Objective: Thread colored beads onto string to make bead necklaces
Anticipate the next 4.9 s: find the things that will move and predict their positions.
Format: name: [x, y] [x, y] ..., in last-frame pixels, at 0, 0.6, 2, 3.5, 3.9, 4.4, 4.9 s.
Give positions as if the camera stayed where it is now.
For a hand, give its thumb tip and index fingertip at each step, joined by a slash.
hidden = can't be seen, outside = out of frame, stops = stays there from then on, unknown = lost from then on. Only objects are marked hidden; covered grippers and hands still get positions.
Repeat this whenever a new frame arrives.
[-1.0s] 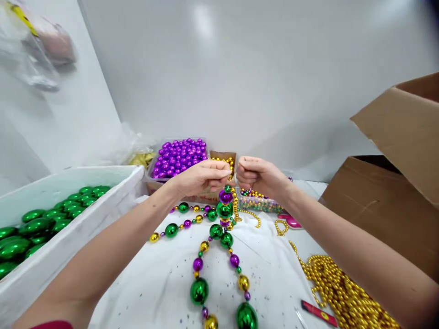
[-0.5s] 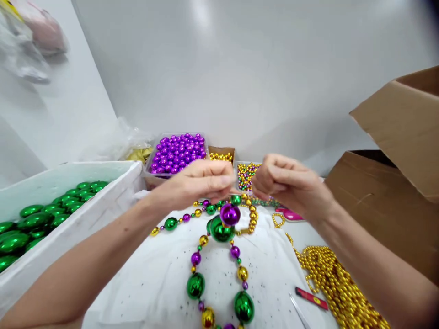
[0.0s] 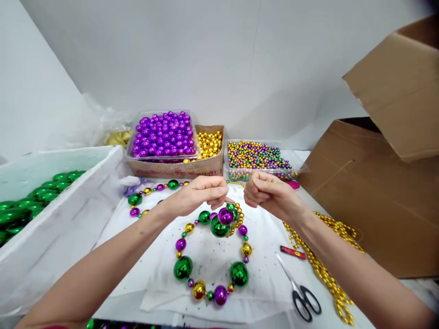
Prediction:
green, purple and gold bead necklace: [214, 249] [221, 254] [223, 246] [226, 241] [226, 248] [219, 245] [220, 245]
left hand: [231, 191]/[219, 202] [243, 225]/[230, 238] [243, 226]/[236, 235] [250, 280]/[235, 278] [249, 243]/[240, 252] [249, 247]/[239, 257] [241, 229]/[235, 240]
right hand: [254, 180]/[263, 191] [246, 218]/[254, 226] [249, 231]/[252, 242] [250, 237]/[254, 249] [249, 242]/[250, 251] [247, 256]/[245, 258] [246, 241]/[247, 248]

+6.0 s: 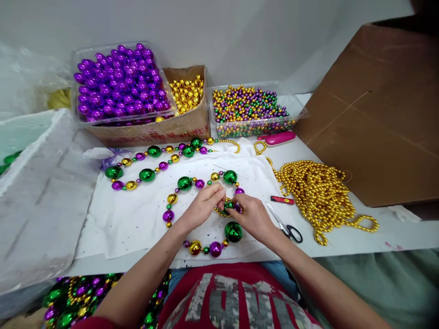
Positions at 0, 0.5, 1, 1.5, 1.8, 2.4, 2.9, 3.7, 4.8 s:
left hand: [227, 191]/[223, 203] [227, 181]/[224, 189] [222, 189]/[219, 198] [221, 195]/[220, 205] [220, 189]/[217, 196] [227, 200]/[223, 206] [218, 216]/[219, 217] [219, 205]/[221, 216] [200, 203]/[200, 211]
right hand: [231, 208]/[234, 210] [238, 205]/[233, 208] [234, 206]/[233, 187] [230, 208]/[222, 190] [238, 204]/[235, 191] [234, 209]/[225, 197] [227, 219]/[217, 205] [234, 212]/[226, 204] [230, 201]/[234, 209]

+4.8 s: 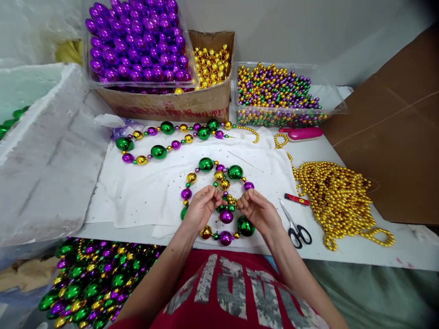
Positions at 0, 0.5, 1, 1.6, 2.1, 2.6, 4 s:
left hand: [217, 189]/[216, 197] [243, 192]/[239, 198] [244, 192]/[242, 195] [242, 191]/[240, 187] [243, 193]/[242, 198] [238, 186]/[236, 191] [250, 202]/[242, 202]
right hand: [249, 192]/[251, 200] [260, 178]/[254, 173] [245, 198]/[245, 202] [243, 199]/[242, 203] [249, 199]/[251, 204] [246, 208]/[239, 207] [250, 208]/[248, 213]

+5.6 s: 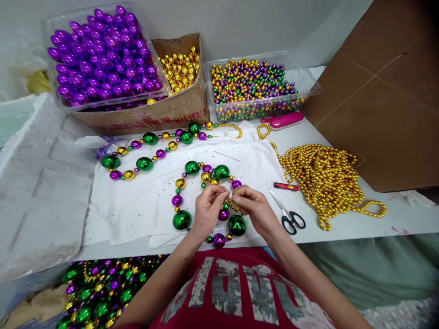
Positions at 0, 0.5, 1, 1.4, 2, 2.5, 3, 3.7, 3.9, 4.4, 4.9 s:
left hand: [228, 193]/[224, 195] [226, 195]/[222, 197] [219, 196]/[215, 198] [221, 202]/[217, 204] [197, 196]/[197, 209] [202, 201]/[197, 214] [203, 203]/[200, 215] [230, 198]/[227, 205] [227, 197]/[225, 202] [226, 200]/[227, 199] [224, 203]/[228, 200]
right hand: [235, 198]/[235, 200] [243, 192]/[239, 189] [247, 192]/[240, 187] [230, 201]/[232, 210] [249, 199]/[250, 204] [239, 196]/[247, 206] [243, 198]/[249, 208] [229, 187]/[225, 184] [229, 202]/[229, 201] [229, 200]/[226, 200] [224, 203]/[226, 205]

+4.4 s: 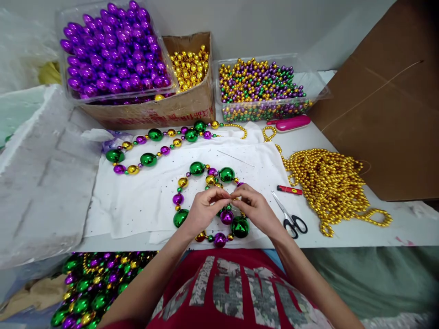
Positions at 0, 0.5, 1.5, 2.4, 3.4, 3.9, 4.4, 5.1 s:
green, purple and gold bead necklace: [211, 203] [211, 204] [210, 203] [210, 205] [227, 202] [212, 165] [215, 189] [194, 182]
left hand: [230, 200]/[231, 199] [228, 203]/[233, 200] [216, 198]/[217, 206] [214, 198]/[211, 207] [207, 184]/[202, 166] [146, 154]/[141, 144] [200, 209]/[211, 201] [166, 191]/[173, 186]
right hand: [233, 200]/[230, 200] [228, 203]/[230, 205] [260, 199]/[260, 203] [250, 203]/[252, 209] [283, 174]/[283, 177] [437, 95]/outside unknown

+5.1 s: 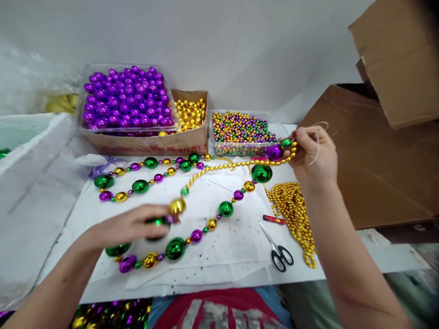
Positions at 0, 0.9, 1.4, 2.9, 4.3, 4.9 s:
green, purple and gold bead necklace: [199, 210] [207, 227] [194, 228] [199, 231] [198, 232] [194, 233]
black-handled scissors: [276, 250] [276, 250] [276, 250] [278, 246] [268, 223] [268, 253]
left hand: [170, 219]/[175, 214] [241, 216]/[247, 199] [213, 201]/[213, 190] [249, 228]/[253, 231] [244, 219]/[241, 223] [244, 220]/[241, 225]
right hand: [296, 130]/[301, 137] [258, 177]/[257, 183] [234, 196]/[237, 201] [281, 240]/[279, 239] [273, 231]/[270, 219] [270, 268]/[264, 255]

